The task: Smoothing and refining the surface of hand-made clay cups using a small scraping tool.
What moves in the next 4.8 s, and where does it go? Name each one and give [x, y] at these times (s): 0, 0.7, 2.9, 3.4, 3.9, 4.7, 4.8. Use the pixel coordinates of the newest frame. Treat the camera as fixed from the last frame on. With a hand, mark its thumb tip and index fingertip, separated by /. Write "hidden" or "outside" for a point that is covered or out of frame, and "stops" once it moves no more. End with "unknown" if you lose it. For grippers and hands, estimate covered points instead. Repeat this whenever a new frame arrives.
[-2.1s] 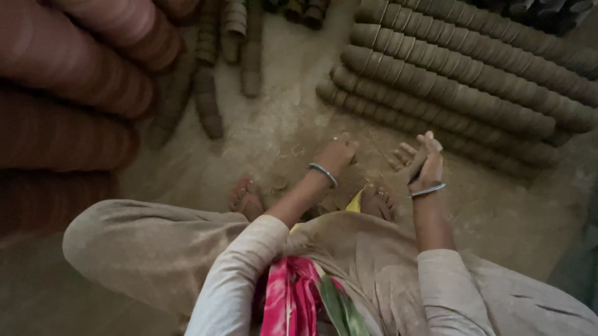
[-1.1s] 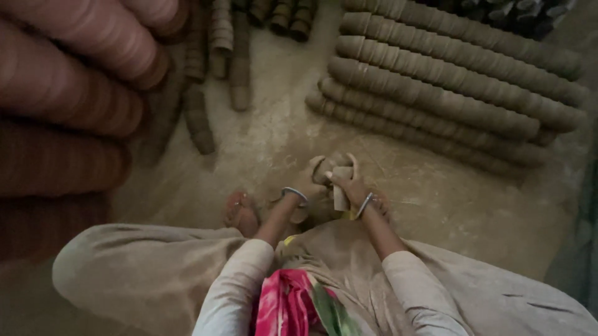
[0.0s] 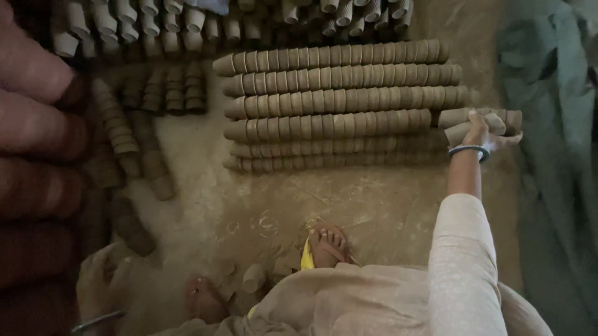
small flat scraping tool: [462, 133] [438, 135] hidden hidden [364, 187] [185, 297] [184, 298]
short stack of clay cups: [480, 119] [444, 116] hidden hidden hidden hidden hidden
stack of nested clay cups: [116, 123] [116, 123] [136, 142] [164, 186] [204, 227] [194, 241] [192, 247]
left hand: [131, 260]/[117, 241] [158, 252]/[150, 237] [122, 129]/[85, 125] [122, 179]/[139, 177] [159, 246]/[179, 234] [160, 250]/[182, 235] [156, 252]/[180, 238]
right hand: [473, 110]/[491, 114] [440, 115]/[456, 122] unknown

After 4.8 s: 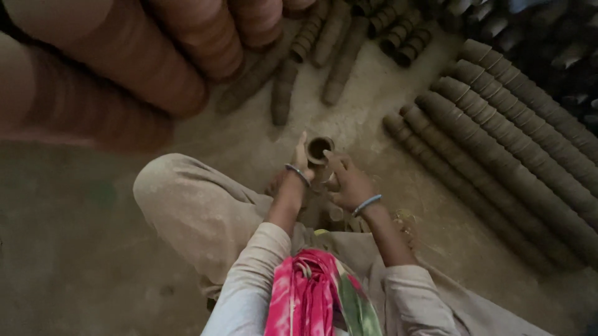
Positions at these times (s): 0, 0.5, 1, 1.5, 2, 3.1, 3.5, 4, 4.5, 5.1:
small flat scraping tool: [322, 179] [342, 178] [366, 176] [446, 195] [443, 210] [398, 222] [416, 220] [417, 237] [425, 230] [441, 239]
stack of nested clay cups: [319, 152] [324, 153] [326, 148] [347, 174] [335, 169] [321, 168] stops
clay cup: hidden [329, 151] [353, 148] [437, 165] [434, 184] [389, 204] [401, 215] [400, 235] [405, 224] [408, 228]
left hand: [302, 131]/[322, 138] [312, 152]/[319, 135] [337, 162]/[328, 138] [364, 207]/[375, 198] [358, 201]/[363, 193] [407, 200]/[407, 201] [412, 194]/[412, 196] [417, 207]/[410, 208] [415, 212]/[411, 211] [412, 246]/[416, 212]
right hand: [331, 193]/[326, 150] [331, 177]/[332, 162] [357, 172]/[356, 165] [427, 182]/[441, 183] [426, 198]/[438, 197] [377, 226]/[393, 196] [421, 200]/[425, 178] [439, 209]/[424, 188] [428, 210]/[438, 189] [474, 215]/[454, 204]

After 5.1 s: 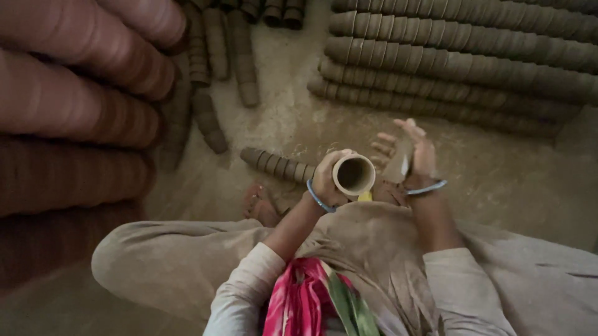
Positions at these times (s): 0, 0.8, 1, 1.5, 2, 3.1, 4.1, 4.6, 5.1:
small flat scraping tool: [399, 161] [440, 146] [439, 143] [428, 146] [367, 169] [370, 178] [353, 195] [378, 162] [409, 155]
clay cup: [353, 175] [348, 141] [343, 143] stops
clay cup: hidden hidden hidden [319, 163] [342, 159] [356, 184] [352, 185] [361, 187] [357, 148]
left hand: [366, 188]/[350, 157] [348, 143]/[354, 135] [339, 151]/[344, 129] [325, 172]/[328, 149] [337, 149]/[349, 152] [356, 159]/[355, 162] [359, 177]/[360, 162] [353, 166]/[360, 171] [336, 143]/[355, 129]
right hand: [411, 123]/[395, 122] [443, 114]/[441, 102] [442, 109]/[440, 97] [426, 116]/[426, 100] [352, 170]/[364, 122] [363, 153]/[355, 133] [336, 200]/[342, 153] [373, 136]/[355, 140] [419, 125]/[399, 118]

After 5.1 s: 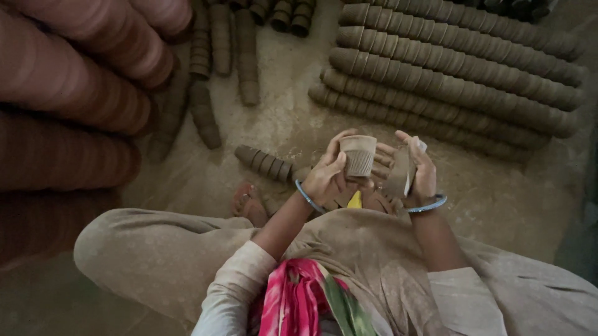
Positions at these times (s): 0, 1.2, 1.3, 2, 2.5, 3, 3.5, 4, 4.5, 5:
small flat scraping tool: [404, 168] [394, 163] [379, 173] [391, 174] [383, 177] [398, 172] [419, 169] [421, 170] [419, 170] [394, 176]
clay cup: [358, 155] [363, 148] [359, 145] [367, 149] [369, 153] [377, 160] [342, 142] [343, 146] stops
clay cup: [301, 174] [301, 174] [301, 174] [301, 174] [301, 174] [301, 174] [301, 176] [301, 178] [301, 179] [344, 168]
left hand: [339, 147]/[357, 137] [359, 153]/[359, 160] [355, 151]/[356, 159] [356, 161]/[361, 155] [370, 177]/[372, 165] [368, 175]/[372, 161] [342, 140]/[339, 131] [340, 149]/[342, 140] [309, 183]/[310, 162] [341, 167]/[348, 157]
right hand: [417, 141]/[397, 132] [385, 144]/[379, 142] [374, 155]/[379, 142] [377, 163]/[388, 143] [371, 167]/[383, 138] [398, 143]/[384, 145] [430, 137]/[417, 131] [425, 140]/[420, 133] [419, 142]/[418, 132] [386, 157]/[395, 132]

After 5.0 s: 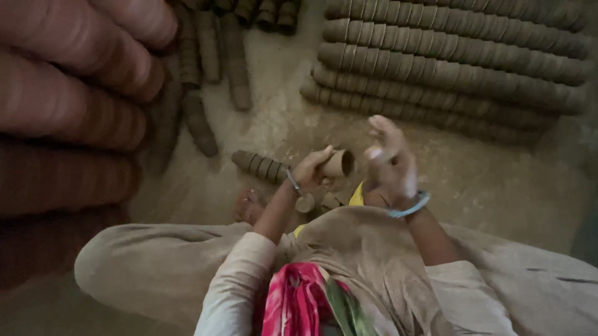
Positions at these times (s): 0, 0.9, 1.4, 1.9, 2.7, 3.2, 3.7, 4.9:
small flat scraping tool: [381, 168] [344, 191] [370, 166] [404, 158] [404, 159] [397, 155] [340, 184] [339, 177]
clay cup: [337, 163] [339, 183] [359, 185] [329, 138] stops
clay cup: hidden hidden hidden hidden hidden [303, 161] [337, 178] [332, 174]
left hand: [334, 163]/[341, 152] [348, 169]/[353, 170] [352, 166]/[354, 168] [321, 123]/[329, 127] [321, 149]/[326, 130] [316, 173]/[307, 149] [350, 158]/[361, 158] [341, 157]/[343, 156]
right hand: [371, 150]/[378, 123] [322, 197]/[322, 167] [366, 138]/[345, 138] [414, 129]/[399, 127] [409, 130]/[400, 125] [396, 126]/[388, 120] [331, 202]/[327, 158] [337, 157]/[343, 130]

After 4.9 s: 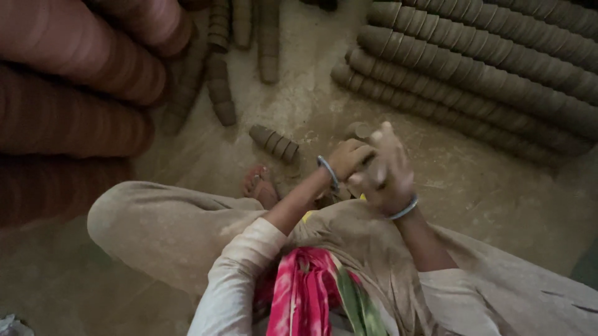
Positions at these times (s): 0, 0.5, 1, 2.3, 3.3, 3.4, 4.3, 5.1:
small flat scraping tool: [374, 175] [386, 160] [456, 167] [422, 155] [415, 146] [420, 144] [424, 139] [423, 132]
clay cup: [363, 170] [374, 179] [367, 122] stops
stack of nested clay cups: [243, 23] [243, 23] [243, 23] hidden [231, 46] [233, 49] [262, 72] [267, 81]
left hand: [373, 154]/[373, 153] [375, 171]/[375, 165] [375, 132]/[371, 110] [259, 12]/outside [248, 52]/[235, 60] [249, 55]/[235, 61] [283, 98]/[265, 98] [263, 70]/[236, 73]
right hand: [378, 154]/[388, 126] [392, 135]/[374, 134] [477, 141]/[459, 131] [417, 140]/[423, 133] [409, 122]/[418, 100] [413, 123]/[422, 99] [418, 121]/[430, 98] [416, 113]/[427, 97]

